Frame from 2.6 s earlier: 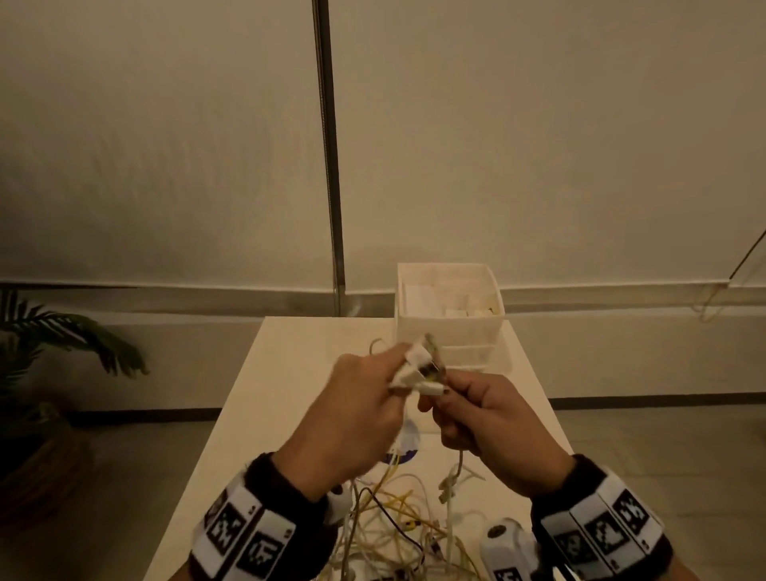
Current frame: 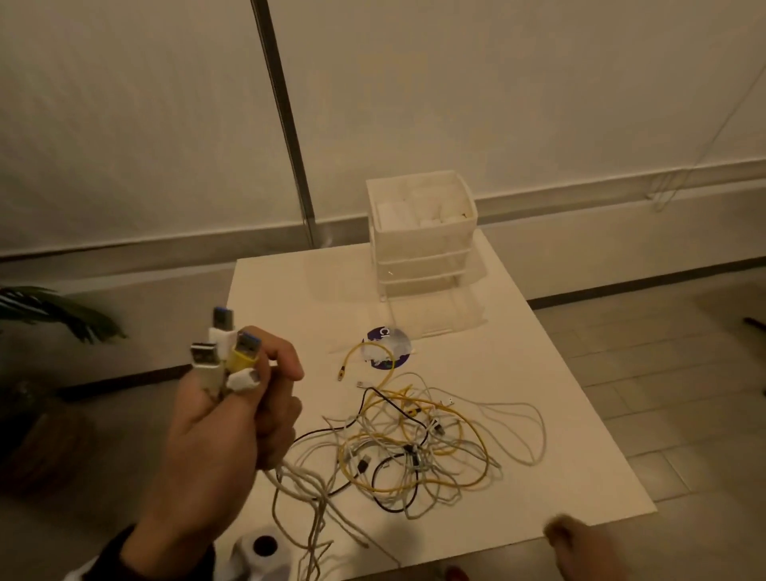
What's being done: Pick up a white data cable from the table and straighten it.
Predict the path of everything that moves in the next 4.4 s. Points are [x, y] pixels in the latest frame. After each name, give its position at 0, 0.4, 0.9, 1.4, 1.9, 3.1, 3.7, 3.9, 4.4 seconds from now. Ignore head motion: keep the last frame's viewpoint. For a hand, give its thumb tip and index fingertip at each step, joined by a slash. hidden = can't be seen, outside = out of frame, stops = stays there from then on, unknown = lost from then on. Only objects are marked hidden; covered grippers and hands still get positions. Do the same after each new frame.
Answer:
bundle of data cables: hidden [292, 319] [315, 275] [383, 230] [348, 220] [229, 240] [406, 297] [308, 236] [420, 288]
white data cable: [461, 425] [461, 425] [446, 387] [524, 215] [435, 191] [315, 280] [474, 332] [420, 259] [409, 210]

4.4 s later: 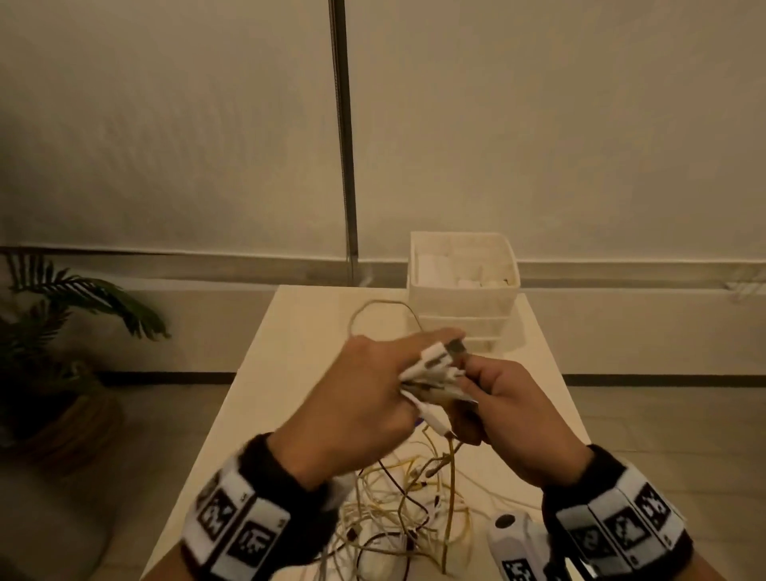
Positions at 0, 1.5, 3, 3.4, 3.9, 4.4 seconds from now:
bundle of data cables: [429, 377] [407, 338] [353, 368] [209, 289] [272, 306] [378, 378]
white data cable: [413, 314] [422, 440] [382, 452] [354, 368] [368, 361] [424, 490]
left hand: [409, 384]/[471, 353] [389, 346]/[417, 340] [352, 376]/[393, 381] [230, 286]/[245, 282] [286, 308]/[304, 320] [363, 390]/[403, 377]
right hand: [447, 376]/[435, 396] [421, 393]/[404, 400] [383, 378]/[370, 418] [414, 407]/[406, 452] [410, 381]/[400, 424] [406, 368]/[393, 400]

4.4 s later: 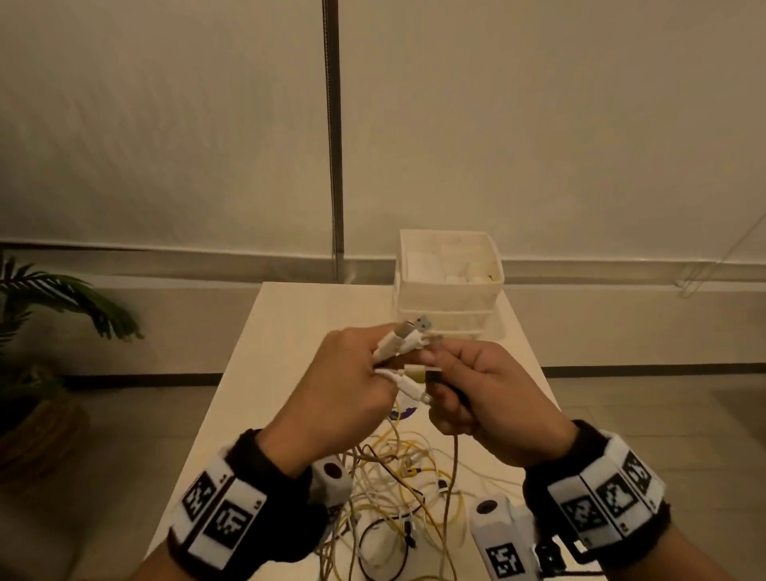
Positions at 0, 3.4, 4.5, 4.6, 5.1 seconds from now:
bundle of data cables: [403, 359] [346, 363] [368, 320] [375, 320] [381, 348]
white data cable: hidden [499, 502] [538, 425] [521, 418] [456, 505]
left hand: [390, 371]/[428, 357] [405, 364]/[373, 408] [398, 297]/[447, 310] [404, 295]/[453, 299] [418, 332]/[454, 333]
right hand: [428, 350]/[418, 379] [521, 534]/[500, 534] [550, 349]/[530, 349] [532, 334]/[507, 327] [408, 398]/[396, 410]

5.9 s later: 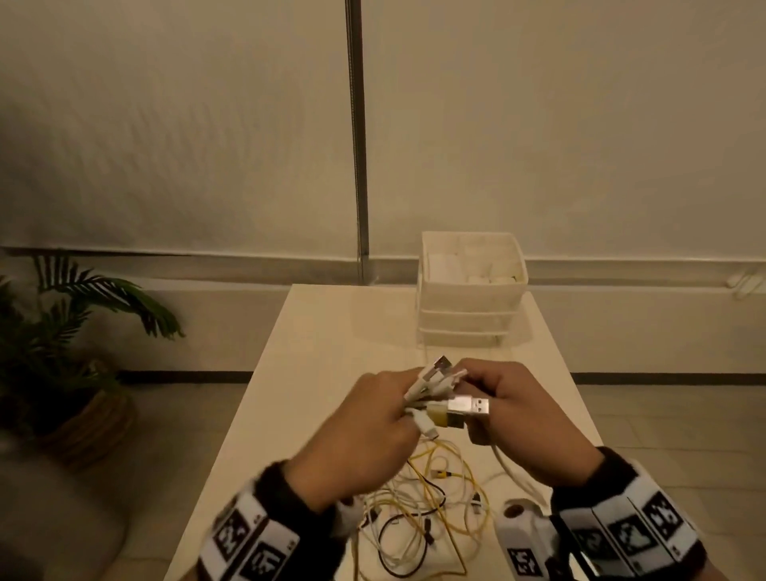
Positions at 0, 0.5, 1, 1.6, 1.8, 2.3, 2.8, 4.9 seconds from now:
bundle of data cables: [431, 398] [325, 301] [441, 371] [372, 308] [455, 367] [378, 315] [436, 386] hidden
white data cable: [505, 467] [424, 367] [484, 455] [446, 344] [414, 329] [433, 371] [475, 467] hidden
left hand: [422, 412]/[444, 412] [335, 298]/[350, 323] [428, 385]/[460, 394] [376, 303]/[396, 298] [442, 373]/[483, 342] [360, 328]/[390, 334] [420, 404]/[460, 402] unknown
right hand: [444, 389]/[452, 415] [463, 399]/[450, 425] [466, 388]/[449, 403] [477, 381]/[460, 393] [471, 380]/[457, 392] [466, 407]/[443, 413] [453, 402]/[427, 397] unknown

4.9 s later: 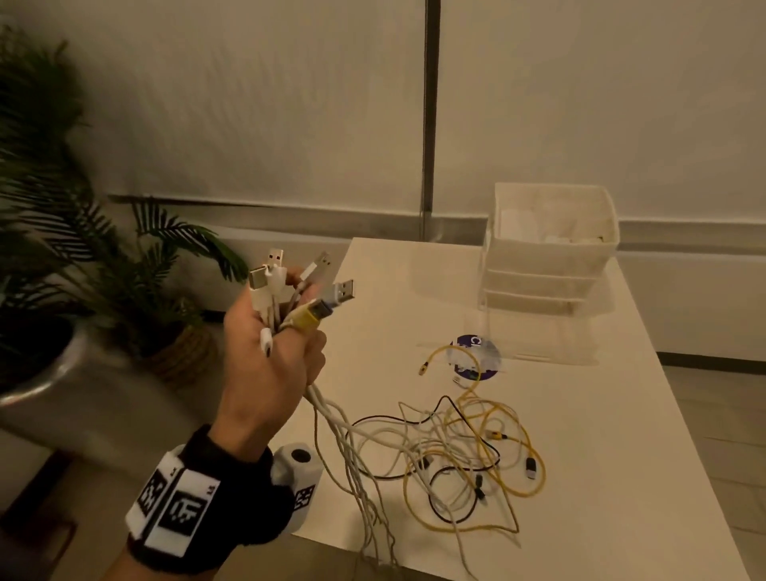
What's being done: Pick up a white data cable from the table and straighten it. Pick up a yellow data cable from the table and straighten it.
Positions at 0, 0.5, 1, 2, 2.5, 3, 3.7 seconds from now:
bundle of data cables: hidden hidden [256, 350] [334, 290] [390, 308] [184, 259] [343, 256]
yellow data cable: [469, 399] [469, 399] [449, 403] [583, 359] [463, 444] [428, 397] [493, 313]

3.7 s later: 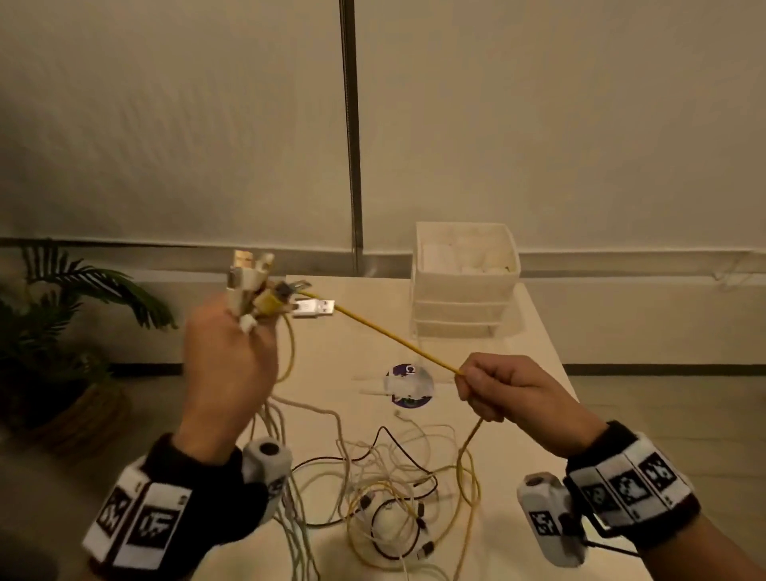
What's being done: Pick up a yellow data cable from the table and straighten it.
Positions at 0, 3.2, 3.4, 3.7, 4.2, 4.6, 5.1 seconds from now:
bundle of data cables: [263, 297] hidden hidden hidden [276, 366] [356, 314] [362, 305]
yellow data cable: [401, 341] hidden hidden hidden [357, 545] hidden hidden
yellow data cable: [473, 503] [473, 503] [473, 503] [547, 537] [544, 484] [449, 448] [405, 418]

